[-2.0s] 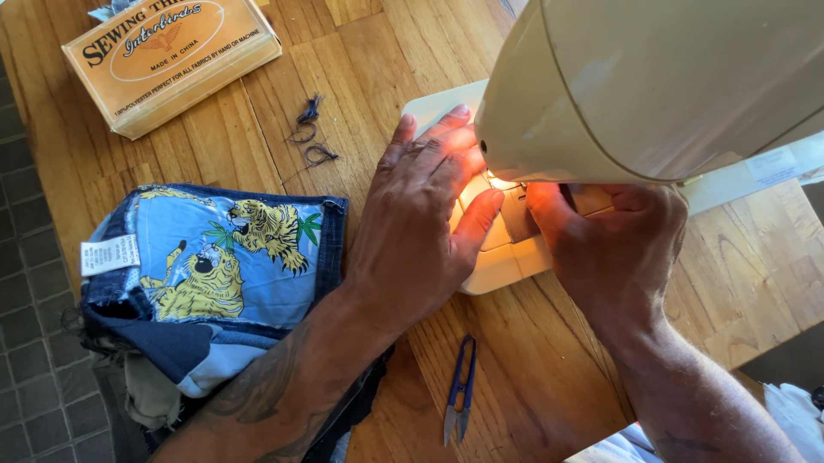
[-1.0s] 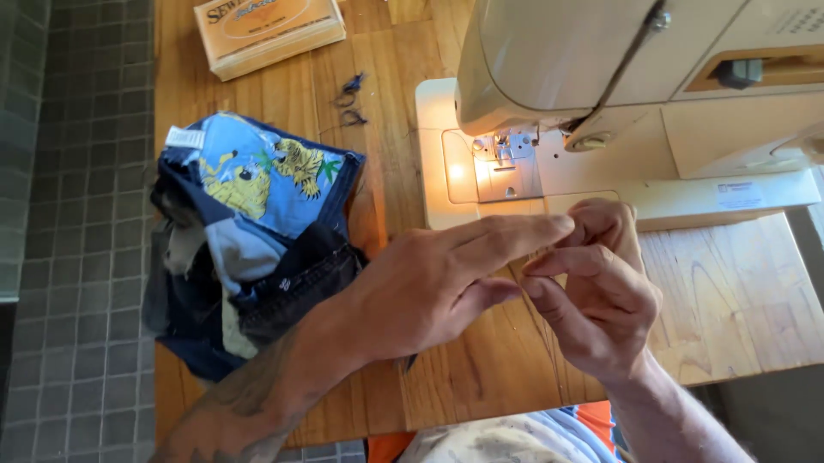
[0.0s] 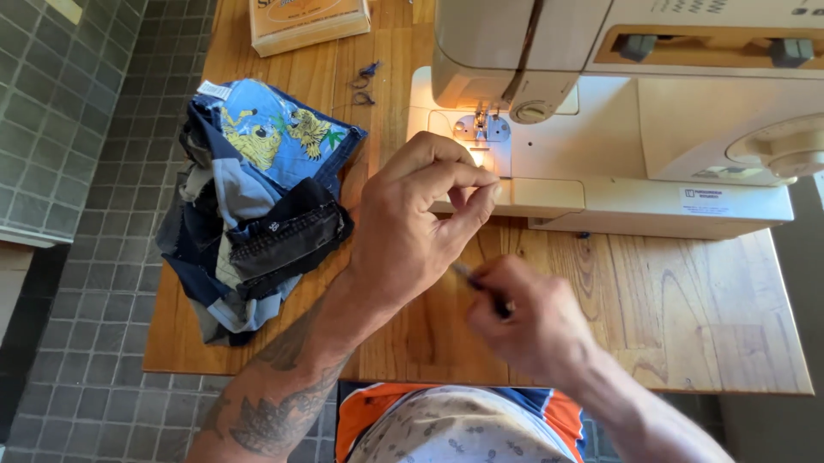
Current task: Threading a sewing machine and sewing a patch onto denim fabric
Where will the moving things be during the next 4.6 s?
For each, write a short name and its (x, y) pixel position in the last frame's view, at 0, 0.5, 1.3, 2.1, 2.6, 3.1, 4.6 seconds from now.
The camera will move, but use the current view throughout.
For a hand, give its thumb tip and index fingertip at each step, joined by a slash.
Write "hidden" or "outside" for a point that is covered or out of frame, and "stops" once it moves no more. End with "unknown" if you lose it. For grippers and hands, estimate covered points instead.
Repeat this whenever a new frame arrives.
blue thread snips: (484, 288) (558, 225) (532, 212) (535, 216) (543, 216) (469, 287) (484, 291)
left hand: (494, 182)/(493, 185) (505, 194)/(505, 187) (509, 207)/(511, 196) (512, 212)/(513, 202) (511, 209)/(510, 201) (475, 217)/(474, 207) (444, 91)/(450, 86)
right hand: (485, 302)/(484, 292) (555, 248)/(543, 221) (526, 226)/(519, 218) (527, 230)/(520, 221) (531, 230)/(526, 216) (463, 299)/(468, 269) (490, 151)/(489, 157)

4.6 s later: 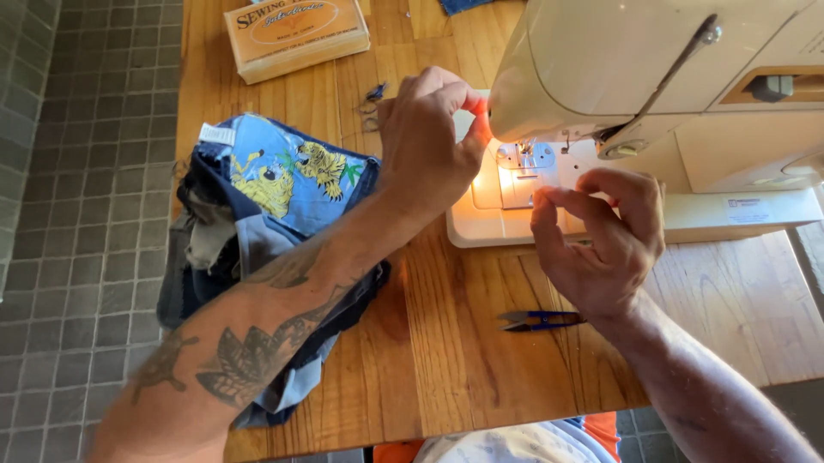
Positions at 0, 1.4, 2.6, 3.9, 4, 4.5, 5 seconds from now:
left hand: (477, 122)/(482, 116) (488, 150)/(497, 134) (487, 150)/(496, 137) (491, 151)/(497, 133) (494, 152)/(497, 134) (522, 162)/(506, 142) (509, 169)/(514, 139)
right hand: (546, 186)/(548, 193) (545, 184)/(544, 187) (548, 182)/(546, 190) (542, 169)/(542, 179) (536, 166)/(541, 182) (534, 173)/(534, 173) (535, 180)/(543, 203)

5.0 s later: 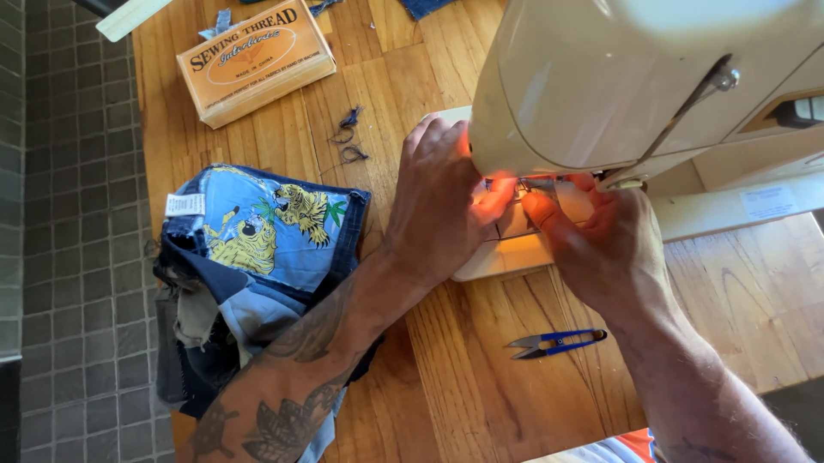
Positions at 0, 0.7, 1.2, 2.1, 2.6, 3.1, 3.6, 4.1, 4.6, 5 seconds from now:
patchwork denim piece with tiger print: (255, 280) (255, 280) (255, 280) (255, 280) (255, 280) (255, 280) (255, 280) (269, 321) (392, 305) (414, 307)
left hand: (505, 192)/(507, 162) (465, 224)/(462, 222) (461, 214)/(460, 210) (414, 186)/(414, 193) (443, 172)/(446, 144) (433, 202)/(416, 171) (368, 217)/(300, 169) (181, 291)/(193, 297) (260, 320)/(292, 299) (376, 398)/(362, 392)
right hand: (535, 199)/(547, 222) (544, 226)/(529, 195) (473, 255)/(510, 191) (495, 275)/(495, 189) (608, 260)/(597, 256) (607, 254)/(597, 256) (612, 261)/(601, 266) (559, 335)/(548, 343) (534, 337)/(523, 327) (551, 382)/(566, 369)

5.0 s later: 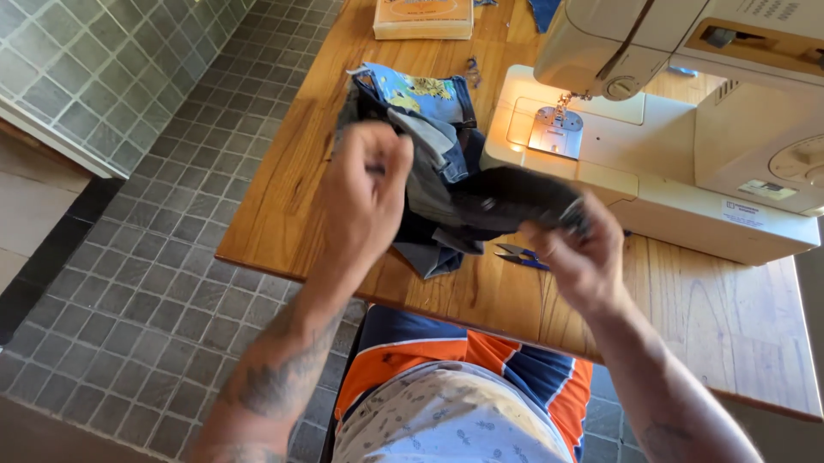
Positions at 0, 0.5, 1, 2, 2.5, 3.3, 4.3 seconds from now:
patchwork denim piece with tiger print: (444, 174) (415, 183) (419, 191) (409, 198) (401, 194) (452, 210) (466, 177)
left hand: (407, 146)/(399, 148) (454, 234)/(420, 199) (416, 279)/(373, 190) (382, 214)/(377, 182) (364, 185)/(377, 173) (477, 273)/(526, 191) (568, 208)/(580, 193)
right hand: (515, 224)/(529, 216) (449, 317)/(452, 299) (477, 267)/(477, 227) (470, 232)/(462, 214) (451, 217)/(428, 215) (525, 207)/(536, 152) (600, 235)/(561, 241)

